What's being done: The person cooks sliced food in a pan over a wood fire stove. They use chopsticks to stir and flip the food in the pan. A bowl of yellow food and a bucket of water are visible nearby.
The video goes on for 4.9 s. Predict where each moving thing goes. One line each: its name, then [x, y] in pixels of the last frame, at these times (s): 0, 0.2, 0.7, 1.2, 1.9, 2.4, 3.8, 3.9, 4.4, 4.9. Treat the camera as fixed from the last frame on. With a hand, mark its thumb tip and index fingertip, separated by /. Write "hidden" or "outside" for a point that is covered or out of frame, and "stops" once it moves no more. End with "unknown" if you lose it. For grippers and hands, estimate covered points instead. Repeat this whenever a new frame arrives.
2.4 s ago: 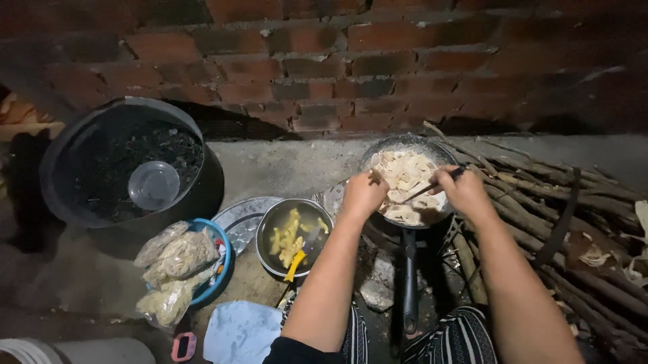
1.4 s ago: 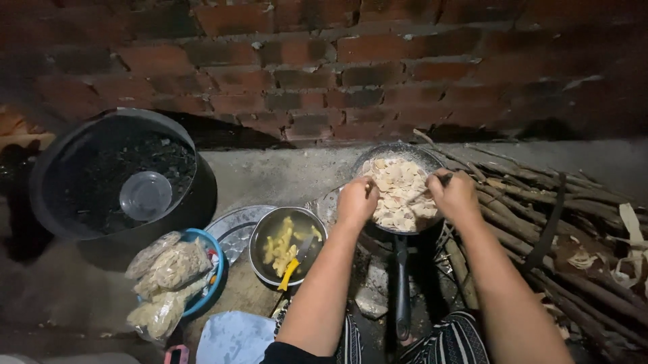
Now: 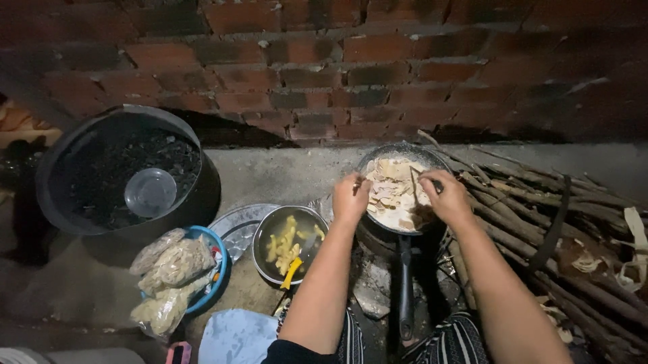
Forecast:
pair of dark chopsticks: [423, 178] [434, 180] [442, 176] [410, 180] [419, 179] [402, 176] [428, 171] [433, 169] [440, 179] [437, 182]
right hand: [425, 179]/[423, 177] [428, 174]/[424, 179] [429, 174]/[429, 174] [418, 178]/[412, 179] [423, 182]/[421, 178] [410, 183]/[406, 180] [433, 172]/[427, 169] [436, 169]/[430, 166] [439, 174]/[438, 171] [429, 181]/[432, 179]

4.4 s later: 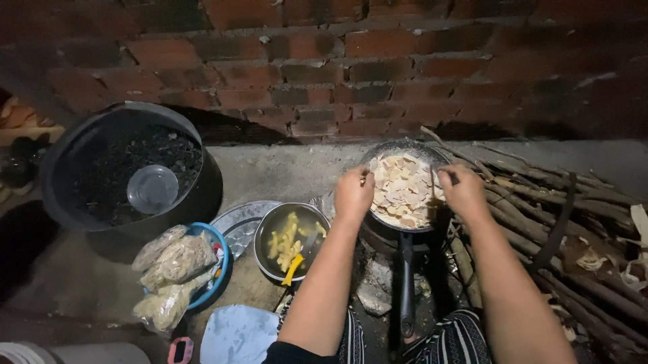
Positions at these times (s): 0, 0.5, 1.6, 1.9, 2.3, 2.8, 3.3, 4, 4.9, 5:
pair of dark chopsticks: [442, 177] [439, 180] [434, 180] [420, 188] [441, 181] [417, 185] [447, 176] [429, 181] [443, 181] [432, 190]
pair of dark chopsticks: [363, 179] [367, 180] [369, 181] [376, 188] stops
left hand: [373, 178]/[373, 178] [373, 183]/[373, 184] [376, 187]/[374, 194] [378, 188]/[380, 192] [385, 186]/[387, 188] [378, 182]/[376, 183] [386, 184]/[386, 184] stops
right hand: [441, 172]/[441, 169] [432, 179]/[434, 177] [424, 182]/[425, 179] [427, 173]/[419, 177] [447, 168]/[444, 171] [421, 173]/[418, 174] [438, 167]/[436, 168] [424, 172]/[423, 172] [436, 169]/[439, 174] [432, 169]/[435, 174]

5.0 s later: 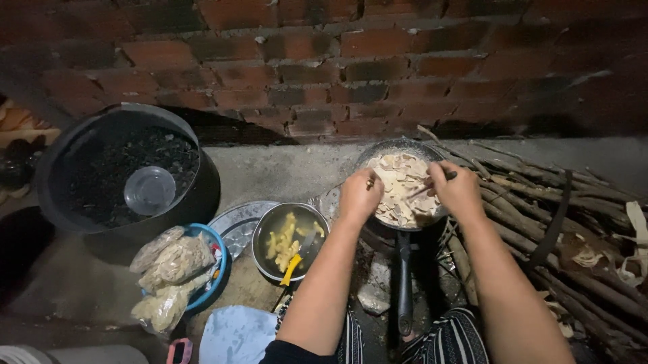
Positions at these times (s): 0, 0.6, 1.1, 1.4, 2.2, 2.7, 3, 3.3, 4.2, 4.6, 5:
pair of dark chopsticks: [428, 188] [418, 176] [437, 178] [412, 187] [419, 190] [427, 185] [400, 192] [436, 179] [421, 192] [429, 180] [411, 189]
pair of dark chopsticks: [372, 182] [359, 177] [364, 180] [366, 181] [373, 184] [370, 180] [366, 183] [366, 179] [374, 186] [363, 179] [373, 190]
left hand: [379, 185]/[380, 187] [369, 175]/[369, 178] [373, 180]/[375, 181] [373, 180]/[374, 182] [377, 187]/[378, 191] [379, 184]/[379, 184] [371, 180]/[371, 181] [372, 185]/[374, 190] [379, 187]/[378, 190] [370, 181]/[370, 183] [376, 184]/[376, 189]
right hand: [428, 167]/[431, 172] [417, 171]/[418, 172] [427, 171]/[428, 169] [410, 171]/[408, 178] [419, 171]/[416, 178] [424, 170]/[426, 174] [402, 181]/[398, 182] [425, 170]/[425, 171] [421, 172]/[421, 177] [426, 169]/[430, 169] [413, 174]/[415, 175]

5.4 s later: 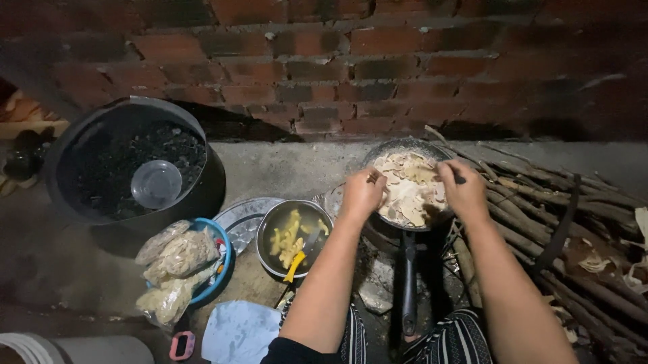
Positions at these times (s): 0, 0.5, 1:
pair of dark chopsticks: [447, 180] [429, 189] [440, 181]

